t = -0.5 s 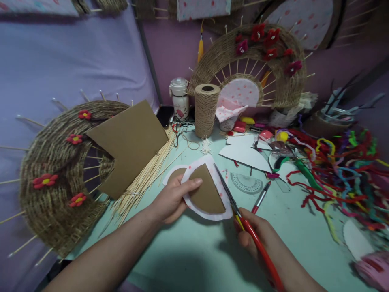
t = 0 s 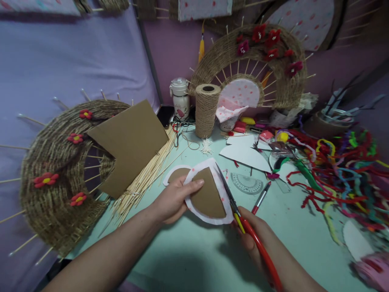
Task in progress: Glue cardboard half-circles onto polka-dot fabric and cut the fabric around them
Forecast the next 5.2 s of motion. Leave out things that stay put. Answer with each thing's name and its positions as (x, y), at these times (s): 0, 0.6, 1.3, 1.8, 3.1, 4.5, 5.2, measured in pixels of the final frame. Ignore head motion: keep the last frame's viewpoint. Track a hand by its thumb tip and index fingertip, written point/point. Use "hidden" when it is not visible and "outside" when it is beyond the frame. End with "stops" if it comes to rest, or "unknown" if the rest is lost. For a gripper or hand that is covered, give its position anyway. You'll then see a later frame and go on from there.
scissors with red and yellow handles: (236, 212) (238, 212) (239, 211) (242, 209) hidden (229, 200) (229, 200)
cardboard half-circle on polka-dot fabric: (208, 194) (209, 196) (210, 201) (209, 200) (229, 215) (227, 224) (232, 282)
left hand: (206, 182)/(211, 181) (208, 184)/(213, 183) (210, 188)/(216, 189) (209, 188)/(215, 189) (220, 208)/(226, 195) (231, 211)/(229, 199) outside/(242, 281)
right hand: (232, 235)/(237, 233) (232, 229)/(242, 235) (233, 224)/(241, 233) (230, 222)/(246, 231) (240, 202)/(234, 208) (230, 206)/(230, 212) (248, 197)/(246, 197)

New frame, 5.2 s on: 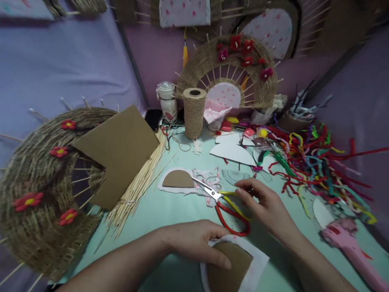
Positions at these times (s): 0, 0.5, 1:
scissors with red and yellow handles: (221, 200) (225, 197) (197, 154)
cardboard half-circle on polka-dot fabric: (232, 267) (220, 257) (218, 247)
left hand: (238, 273)/(240, 264) (226, 259)/(228, 248) (219, 252)/(223, 242)
right hand: (239, 190)/(237, 190) (248, 214)/(240, 209) (219, 160)/(208, 157)

